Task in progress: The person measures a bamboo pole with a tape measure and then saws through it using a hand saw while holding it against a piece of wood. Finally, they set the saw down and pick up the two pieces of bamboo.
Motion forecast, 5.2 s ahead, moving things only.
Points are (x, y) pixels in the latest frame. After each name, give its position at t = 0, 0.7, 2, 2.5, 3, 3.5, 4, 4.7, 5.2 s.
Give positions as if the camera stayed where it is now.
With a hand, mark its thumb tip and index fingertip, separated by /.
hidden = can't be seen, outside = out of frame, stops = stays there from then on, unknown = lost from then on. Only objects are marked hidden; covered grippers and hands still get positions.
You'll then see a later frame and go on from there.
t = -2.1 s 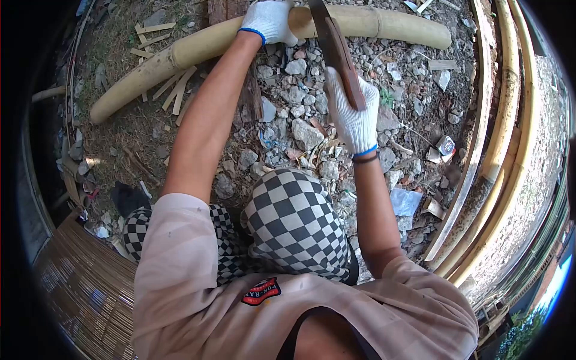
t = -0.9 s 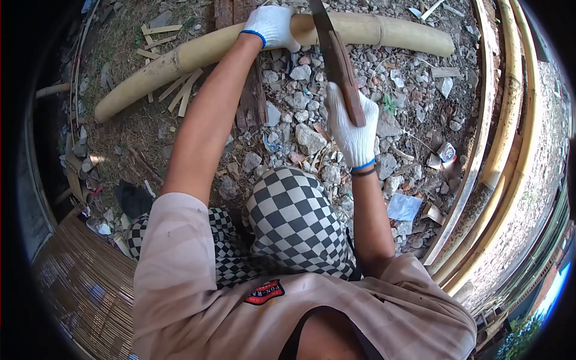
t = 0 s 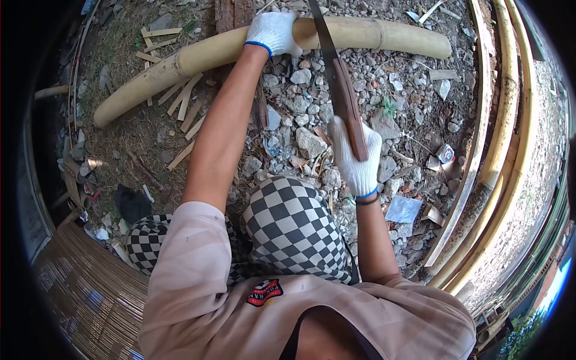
hand saw with wooden handle: (335, 72) (338, 79) (340, 69) (334, 44) (344, 94) (327, 42) (330, 21) (338, 44) (359, 102)
short bamboo piece: (391, 35) (390, 36) (390, 33) (391, 33) (388, 32) (389, 34) (396, 48) (397, 34) (396, 34)
left hand: (294, 51)/(293, 25) (295, 50)/(295, 22) (300, 42)/(297, 17) (297, 42)/(293, 17) (299, 43)/(294, 18) (300, 46)/(296, 24) (308, 44)/(307, 24) (304, 43)/(302, 18) (307, 47)/(300, 18)
right hand: (332, 121)/(334, 123) (339, 127)/(338, 124) (351, 118)/(350, 121) (342, 82)/(342, 98) (347, 141)/(350, 131) (327, 76)/(327, 79) (326, 50)/(328, 63) (340, 81)/(340, 88) (364, 146)/(363, 143)

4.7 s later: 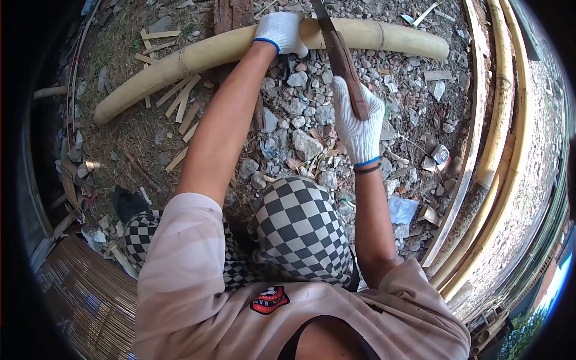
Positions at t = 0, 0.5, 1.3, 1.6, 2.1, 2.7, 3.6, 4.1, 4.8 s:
hand saw with wooden handle: (334, 47) (353, 103) (338, 59) (339, 60) (347, 103) (335, 54) (343, 113) (388, 87) (324, 107)
long bamboo piece: (196, 58) (196, 60) (196, 58) (197, 60) (198, 58) (196, 58) (189, 59) (183, 74) (158, 129)
left hand: (301, 47)/(298, 22) (304, 50)/(297, 22) (302, 48)/(299, 25) (302, 49)/(297, 22) (300, 47)/(299, 19) (299, 50)/(298, 21) (287, 47)/(289, 21) (261, 87)/(273, 47) (216, 153)/(230, 133)
right hand: (335, 82)/(336, 89) (359, 145)/(358, 143) (338, 104)/(340, 102) (342, 111)/(342, 113) (351, 142)/(351, 133) (338, 101)/(339, 102) (343, 175)/(347, 172) (376, 159)/(379, 159) (337, 184)/(341, 179)

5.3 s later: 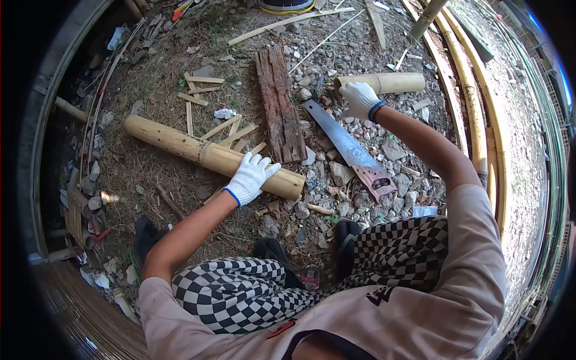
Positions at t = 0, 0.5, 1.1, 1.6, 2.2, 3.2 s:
short bamboo piece: (383, 84) (380, 72) (325, 29) (301, 59) (260, 80) (251, 54)
left hand: (263, 188)/(277, 164) (267, 195)/(276, 165) (294, 199)/(299, 195) (302, 201)/(299, 198) (302, 201)/(299, 193) (290, 216)/(291, 210)
right hand: (343, 117)/(346, 98) (346, 74)/(345, 71) (364, 4)/(368, 12) (361, 48)/(352, 53) (315, 64)/(309, 75) (293, 56)/(287, 61)

